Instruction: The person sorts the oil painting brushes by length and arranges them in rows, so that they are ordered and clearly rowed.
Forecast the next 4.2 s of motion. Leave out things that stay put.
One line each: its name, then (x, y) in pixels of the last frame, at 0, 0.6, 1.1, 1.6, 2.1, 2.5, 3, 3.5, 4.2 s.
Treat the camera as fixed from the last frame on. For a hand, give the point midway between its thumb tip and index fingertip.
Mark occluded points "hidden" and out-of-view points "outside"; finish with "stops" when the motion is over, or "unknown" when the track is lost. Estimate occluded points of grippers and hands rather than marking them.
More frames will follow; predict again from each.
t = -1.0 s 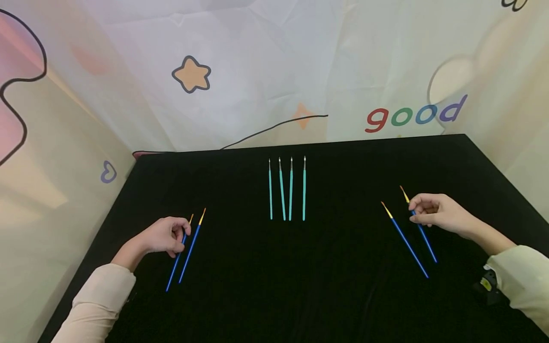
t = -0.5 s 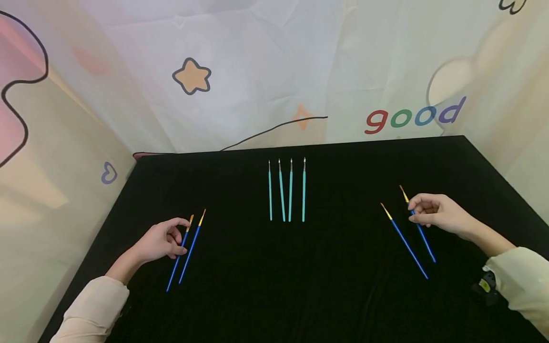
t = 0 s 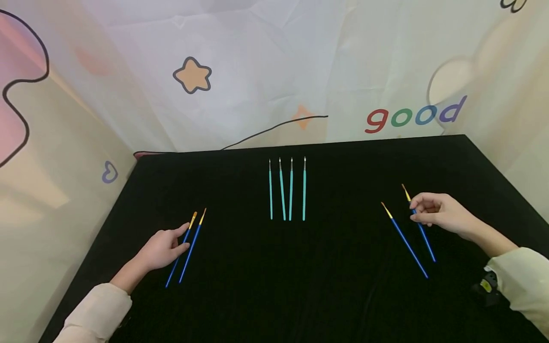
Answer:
blue paintbrush with gold ferrule: (181, 250) (177, 248) (176, 253) (183, 247) (189, 245) (197, 244) (206, 244) (215, 248) (229, 251)
blue paintbrush with gold ferrule: (419, 223) (419, 222) (420, 221) (419, 221) (411, 225) (401, 229) (390, 231) (382, 235) (368, 240)
left hand: (199, 229) (193, 228) (189, 229) (196, 223) (202, 220) (209, 220) (218, 220) (224, 221) (238, 222)
right hand: (406, 209) (407, 209) (407, 208) (406, 208) (400, 211) (390, 214) (380, 217) (372, 220) (358, 224)

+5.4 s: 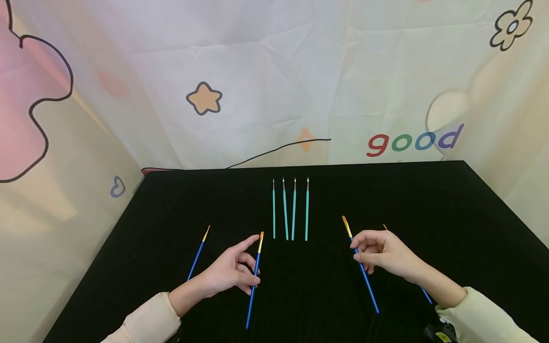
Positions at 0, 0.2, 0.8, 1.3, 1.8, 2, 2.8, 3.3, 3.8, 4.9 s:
blue paintbrush with gold ferrule: (255, 280) (256, 283) (260, 285) (263, 286) (263, 286) stops
blue paintbrush with gold ferrule: (360, 264) (360, 265) (356, 266) (350, 268) (333, 271) (328, 273) (310, 276) (298, 283) (291, 285) (284, 285)
left hand: (264, 250) (265, 252) (269, 256) (273, 259) (274, 257) (274, 257) (273, 256) (274, 256) stops
right hand: (351, 247) (351, 248) (347, 249) (340, 251) (325, 254) (320, 255) (304, 259) (293, 266) (289, 268) (287, 267)

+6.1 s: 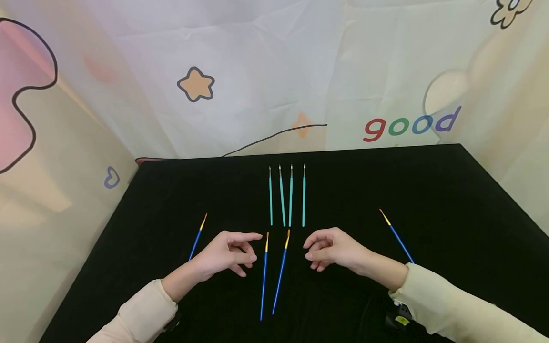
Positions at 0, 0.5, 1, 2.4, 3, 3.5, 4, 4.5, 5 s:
left hand: (262, 241) (255, 240) (248, 239) (217, 248) (204, 252) (200, 260) (199, 264) (200, 260) (201, 256)
right hand: (307, 247) (317, 242) (326, 238) (359, 235) (375, 237) (386, 238) stops

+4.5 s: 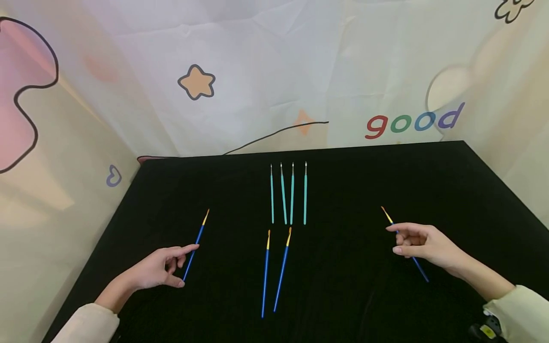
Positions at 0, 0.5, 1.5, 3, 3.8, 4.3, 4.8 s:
blue paintbrush with gold ferrule: (196, 247) (197, 243) (195, 239) (194, 237) stops
left hand: (202, 258) (203, 254) (200, 251) (199, 250) (204, 233) stops

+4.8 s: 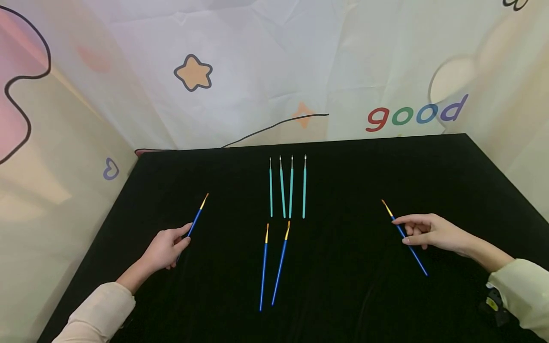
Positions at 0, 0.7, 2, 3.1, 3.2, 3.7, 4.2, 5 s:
blue paintbrush with gold ferrule: (191, 228) (189, 228) (197, 215) (200, 214) (201, 213) (202, 214) (202, 214) (224, 220)
left hand: (202, 227) (199, 227) (208, 217) (211, 216) (212, 215) (211, 216) (213, 217) (232, 222)
right hand: (394, 226) (393, 225) (393, 220) (397, 224) (397, 224) (405, 246) stops

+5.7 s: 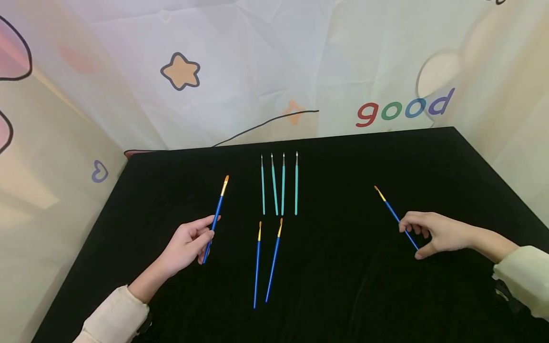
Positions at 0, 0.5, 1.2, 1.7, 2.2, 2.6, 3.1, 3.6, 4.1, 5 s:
blue paintbrush with gold ferrule: (215, 219) (216, 218) (216, 219) (230, 221) (231, 222) (234, 222) (242, 226) (248, 228) (254, 228) (276, 250)
blue paintbrush with gold ferrule: (398, 220) (397, 219) (402, 215) (404, 215) (403, 209) (399, 210) (394, 211) (389, 214) (381, 216) (371, 218)
left hand: (225, 221) (224, 221) (226, 221) (237, 224) (238, 224) (241, 224) (248, 229) (255, 231) (262, 234) (282, 252)
right hand: (400, 238) (392, 208) (390, 207) (392, 207) (389, 200) (387, 202) (383, 205) (379, 206) (373, 208) (362, 210)

